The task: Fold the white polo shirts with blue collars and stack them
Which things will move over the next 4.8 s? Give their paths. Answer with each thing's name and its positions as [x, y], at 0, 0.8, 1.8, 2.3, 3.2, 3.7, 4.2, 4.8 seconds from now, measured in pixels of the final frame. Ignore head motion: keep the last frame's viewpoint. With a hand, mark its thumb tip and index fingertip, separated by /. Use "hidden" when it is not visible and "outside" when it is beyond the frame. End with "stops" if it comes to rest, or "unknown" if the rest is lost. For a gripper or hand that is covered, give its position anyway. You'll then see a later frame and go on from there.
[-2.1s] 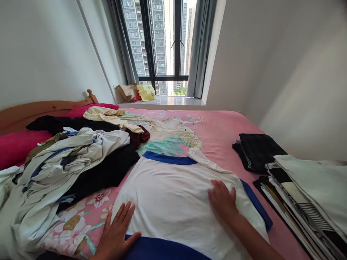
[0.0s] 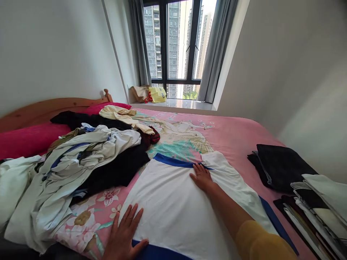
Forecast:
white polo shirt with blue collar and side panels: [182, 202] [192, 214] [195, 215] [193, 210] [194, 206] [193, 211] [200, 226] [195, 220]
left hand: [143, 240]/[143, 212] [153, 227]/[148, 207] [181, 257]/[190, 234] [181, 193]/[177, 180] [202, 224]/[197, 202] [155, 227]/[152, 207] [105, 253]/[99, 242] [104, 258]/[98, 257]
right hand: [191, 174]/[193, 167] outside/[221, 243] [180, 211]/[181, 196] [209, 258]/[206, 233] [261, 247]/[258, 228] outside/[266, 253] outside outside

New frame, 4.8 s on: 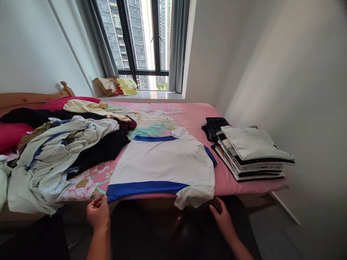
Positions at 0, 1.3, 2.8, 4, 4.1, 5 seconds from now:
left hand: [107, 194]/[102, 197] [184, 207]/[185, 209] [185, 209]/[188, 209] [192, 212]/[200, 221] [194, 216]/[200, 232] [110, 204]/[114, 193]
right hand: [211, 206]/[213, 199] [209, 219]/[204, 217] unknown

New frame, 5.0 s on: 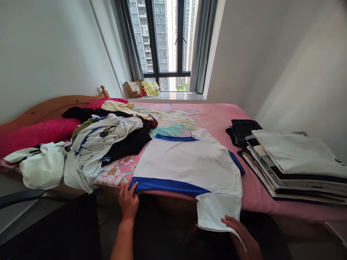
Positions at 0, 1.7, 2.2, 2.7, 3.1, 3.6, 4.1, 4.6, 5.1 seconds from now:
white polo shirt with blue collar and side panels: [187, 162] [184, 151] [182, 151] [185, 150] [185, 150] [189, 153] [187, 153] [189, 152] [187, 149]
left hand: [134, 192]/[137, 183] [144, 158]/[141, 160] unknown
right hand: [231, 235]/[226, 222] [233, 171]/[234, 173] [234, 171]/[235, 174] [234, 171]/[234, 173] [234, 171]/[234, 173] [218, 180]/[217, 171] [216, 184]/[216, 173] [217, 183]/[218, 173] [206, 180]/[205, 169]

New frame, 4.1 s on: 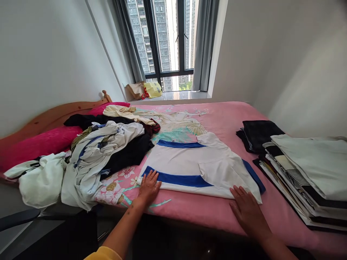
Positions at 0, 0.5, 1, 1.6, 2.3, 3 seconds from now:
left hand: [159, 181]/[159, 173] [165, 185]/[164, 174] [203, 198]/[206, 184] [196, 190]/[197, 178] [160, 178]/[156, 169] [172, 186]/[174, 176]
right hand: [231, 203]/[230, 189] [232, 203]/[232, 190] [218, 199]/[216, 185] [223, 197]/[225, 181] [241, 201]/[241, 186] [242, 202]/[242, 189]

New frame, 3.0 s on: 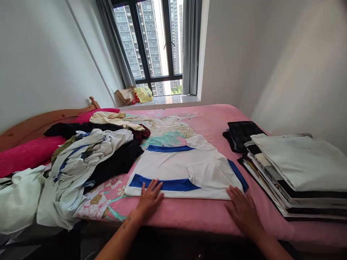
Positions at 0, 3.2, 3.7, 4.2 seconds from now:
right hand: [227, 203]/[227, 190] [234, 182]/[236, 183] [234, 185]/[234, 185] [232, 185]/[234, 187]

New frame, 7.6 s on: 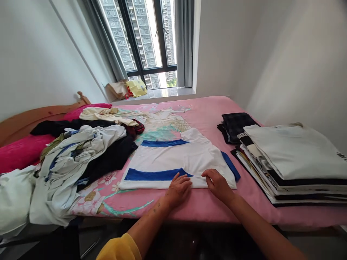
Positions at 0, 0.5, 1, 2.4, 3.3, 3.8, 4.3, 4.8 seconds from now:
white polo shirt with blue collar and side panels: [176, 160] [176, 158] [174, 159] [178, 162] [178, 165] [174, 160] [175, 169] [176, 167]
left hand: [189, 187]/[193, 183] [146, 178]/[144, 170] [191, 176]/[193, 166] [156, 150]/[153, 145] [150, 143]/[151, 139] [140, 148]/[143, 149] [135, 164]/[140, 163] [135, 165]/[139, 165]
right hand: [209, 177]/[203, 177] [199, 176]/[196, 168] [197, 168]/[193, 161] [190, 156]/[190, 149] [192, 134]/[193, 132] [201, 139]/[202, 138] [198, 161]/[200, 159] [201, 163]/[202, 161]

